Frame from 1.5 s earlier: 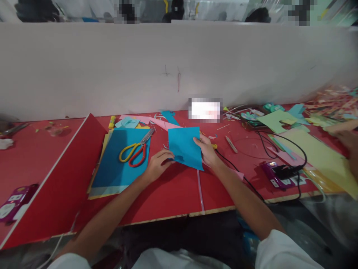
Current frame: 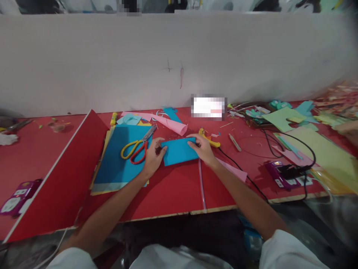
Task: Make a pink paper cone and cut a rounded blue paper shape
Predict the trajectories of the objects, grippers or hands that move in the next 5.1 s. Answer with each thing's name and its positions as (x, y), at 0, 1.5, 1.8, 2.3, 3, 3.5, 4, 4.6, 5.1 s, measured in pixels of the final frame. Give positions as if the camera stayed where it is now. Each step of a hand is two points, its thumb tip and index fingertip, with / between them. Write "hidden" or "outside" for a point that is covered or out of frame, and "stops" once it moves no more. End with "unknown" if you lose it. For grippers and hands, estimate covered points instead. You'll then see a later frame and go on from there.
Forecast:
folded blue paper sheet: (180, 151) (181, 152) (181, 152) (181, 152) (179, 153) (181, 153) (177, 160) (182, 173) (183, 154)
left hand: (166, 146)/(164, 141) (164, 145)/(164, 144) (164, 145)/(164, 144) (164, 145)/(163, 144) (164, 145)/(162, 145) (165, 145)/(164, 143) (166, 147)/(164, 148) (174, 154)/(175, 154) (169, 147)/(166, 147)
right hand: (187, 141)/(187, 139) (190, 140)/(187, 138) (190, 140)/(187, 138) (191, 139)/(188, 138) (189, 141)/(188, 141) (190, 140)/(191, 144) (186, 154)/(188, 155) (179, 163)/(192, 163) (185, 146)/(196, 151)

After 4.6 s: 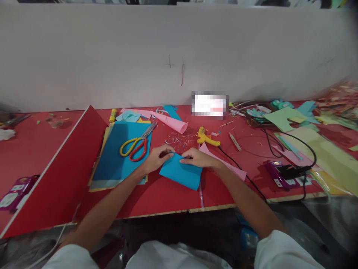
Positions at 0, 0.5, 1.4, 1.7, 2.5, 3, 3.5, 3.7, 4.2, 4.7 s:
folded blue paper sheet: (181, 171) (182, 153) (181, 154) (181, 152) (180, 155) (180, 155) (179, 154) (180, 153) (180, 152) (181, 150)
left hand: (174, 152)/(174, 152) (168, 144)/(165, 145) (167, 145)/(159, 142) (165, 141)/(165, 152) (170, 150)/(160, 157) (176, 156)/(172, 160) (178, 158)/(180, 154) (178, 158)/(178, 159) (179, 160)/(180, 160) (181, 160)/(175, 166)
right hand: (178, 161)/(191, 161) (184, 144)/(195, 149) (183, 145)/(195, 150) (185, 143)/(196, 149) (183, 146)/(195, 151) (183, 147)/(192, 153) (183, 145)/(189, 153) (184, 144)/(188, 151) (184, 143)/(185, 150) (187, 141)/(188, 148)

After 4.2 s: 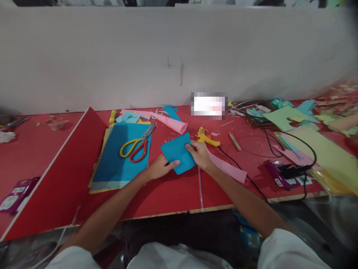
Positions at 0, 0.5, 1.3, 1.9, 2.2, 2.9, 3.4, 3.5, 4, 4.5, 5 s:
folded blue paper sheet: (180, 153) (181, 151) (185, 145) (178, 149) (173, 143) (173, 142) (177, 140) (176, 140) (177, 138) (180, 132) (183, 137)
left hand: (179, 161)/(181, 160) (181, 161)/(175, 166) (181, 160)/(172, 168) (173, 149)/(168, 163) (170, 145)/(167, 159) (167, 142)/(168, 156) (170, 145)/(170, 153) (169, 144)/(169, 151) (164, 141)/(165, 149) (171, 147)/(170, 154) (178, 153)/(175, 161)
right hand: (184, 144)/(185, 151) (187, 142)/(188, 149) (193, 137)/(196, 147) (186, 142)/(184, 143) (180, 148)/(180, 152) (177, 150)/(184, 159) (177, 150)/(183, 158) (178, 149)/(184, 158) (179, 147)/(187, 156) (194, 135)/(195, 140) (182, 144)/(181, 157)

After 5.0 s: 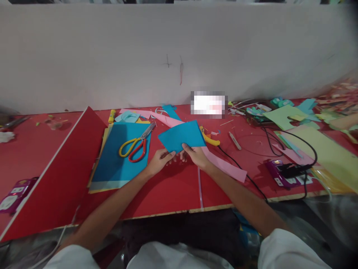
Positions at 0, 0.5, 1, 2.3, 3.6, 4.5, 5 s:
left hand: (178, 153)/(174, 160) (177, 151)/(170, 165) (177, 153)/(172, 162) (162, 142)/(159, 140) (169, 145)/(165, 148) (174, 151)/(161, 162) (177, 154)/(172, 167)
right hand: (182, 143)/(181, 157) (199, 131)/(194, 143) (181, 143)/(188, 156) (183, 142)/(185, 151) (176, 150)/(178, 159) (194, 133)/(194, 145) (197, 134)/(198, 147)

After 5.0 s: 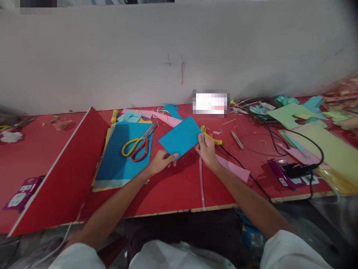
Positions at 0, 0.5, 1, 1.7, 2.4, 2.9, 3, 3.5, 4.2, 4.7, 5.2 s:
folded blue paper sheet: (181, 137) (162, 125) (132, 128) (146, 134) (138, 117) (129, 61) (140, 67) (194, 118) (176, 100) (166, 91) (181, 101)
scissors with yellow and red handles: (141, 141) (141, 141) (140, 142) (160, 146) (174, 148) (178, 135) (182, 135) (210, 131) (201, 132) (191, 139) (193, 139)
left hand: (179, 153)/(173, 166) (164, 141)/(160, 154) (129, 135)/(128, 138) (152, 144)/(152, 152) (147, 129)/(149, 139) (141, 90)/(144, 92) (151, 94)/(153, 96) (189, 132)/(184, 139) (180, 116)/(173, 126) (173, 108)/(174, 117) (185, 118)/(185, 127)
right hand: (198, 133)/(200, 146) (189, 138)/(186, 144) (181, 145)/(179, 150) (169, 161)/(164, 155) (177, 157)/(175, 146) (173, 158)/(179, 144) (173, 156)/(180, 148) (192, 137)/(195, 140) (194, 140)/(192, 144) (186, 148)/(184, 150) unknown

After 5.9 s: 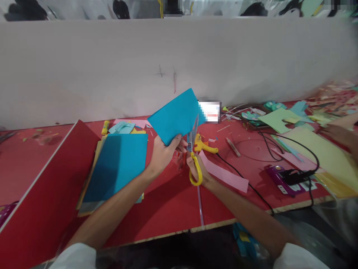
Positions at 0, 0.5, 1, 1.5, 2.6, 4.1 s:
left hand: (183, 134)/(184, 143) (184, 134)/(185, 144) (182, 133)/(181, 145) (180, 133)/(177, 145) (173, 128)/(168, 139) (166, 120)/(157, 132)
right hand: (187, 156)/(178, 161) (187, 157)/(182, 169) (188, 156)/(183, 163) (189, 152)/(186, 159) stops

